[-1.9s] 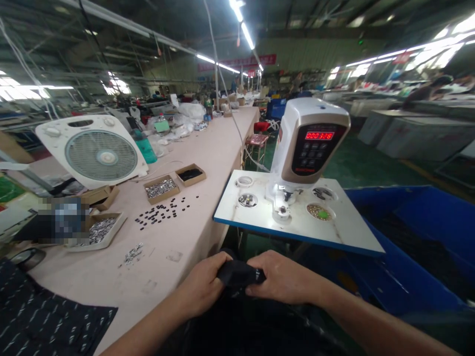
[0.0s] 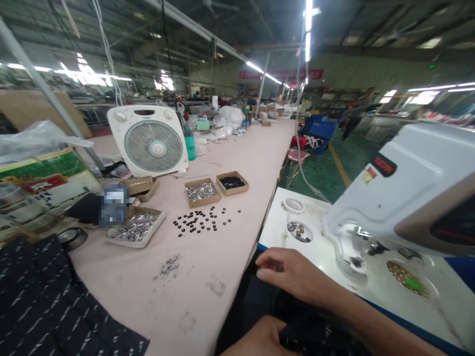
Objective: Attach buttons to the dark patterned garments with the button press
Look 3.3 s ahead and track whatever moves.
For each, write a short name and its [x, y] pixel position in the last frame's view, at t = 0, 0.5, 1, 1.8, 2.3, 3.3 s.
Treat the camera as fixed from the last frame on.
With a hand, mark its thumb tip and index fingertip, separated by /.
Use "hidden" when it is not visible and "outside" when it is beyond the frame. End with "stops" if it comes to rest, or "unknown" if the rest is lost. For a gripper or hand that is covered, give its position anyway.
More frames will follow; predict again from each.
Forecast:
dark patterned garment: [315, 334] hidden hidden outside outside outside
right hand: [260, 272]/[257, 269] [228, 223]/[226, 225] [226, 224]/[225, 224] outside outside outside

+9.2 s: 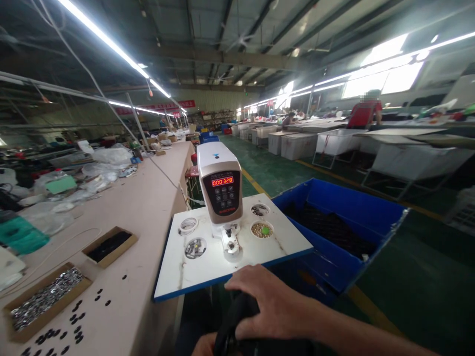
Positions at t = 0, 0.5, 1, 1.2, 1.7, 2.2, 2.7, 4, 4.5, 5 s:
dark patterned garment: [245, 331] [253, 325] [251, 305] [247, 295] [246, 291] [246, 277] [246, 276] [242, 279] [247, 285] [249, 286]
right hand: [239, 323]/[227, 284] [250, 303]/[240, 296] [240, 274]/[249, 281] [237, 254]/[240, 265] [237, 257]/[238, 263] [233, 241]/[236, 245] [232, 240]/[230, 241] [232, 235]/[233, 240] [234, 235]/[235, 237] [235, 235]/[236, 236]

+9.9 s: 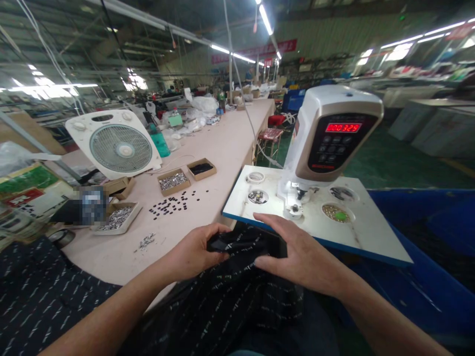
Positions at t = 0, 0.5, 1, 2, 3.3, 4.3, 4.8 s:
dark patterned garment: [234, 297] [227, 303] [208, 296] [212, 316] [220, 305] [231, 258] [235, 277]
left hand: [225, 256]/[233, 239] [228, 285]/[221, 268] [212, 281]/[213, 276] [198, 267]/[205, 267] [225, 283]/[226, 281] [226, 275]/[221, 280] unknown
right hand: [258, 254]/[251, 217] [238, 266]/[242, 271] [234, 266]/[228, 265] [228, 277]/[234, 279] [234, 264]/[230, 268] [181, 225]/[181, 223] [186, 206]/[187, 208]

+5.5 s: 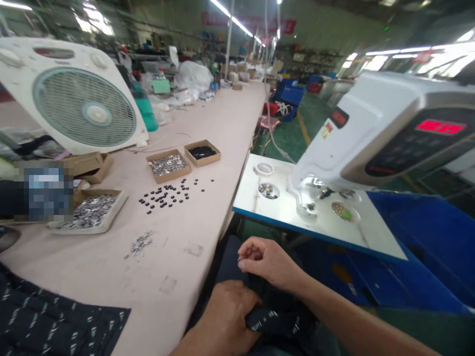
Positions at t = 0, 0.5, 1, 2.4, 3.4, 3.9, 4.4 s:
dark patterned garment: [275, 324] outside outside outside [279, 355] stops
small black button: [240, 259] [289, 330] hidden hidden hidden hidden hidden
left hand: [254, 320]/[258, 318] [276, 352]/[288, 344] outside outside outside outside outside
right hand: [239, 264]/[240, 257] [291, 338]/[289, 324] [294, 348]/[287, 327] outside/[278, 333] [298, 345]/[277, 313] [299, 347]/[278, 316] [302, 350]/[274, 313]

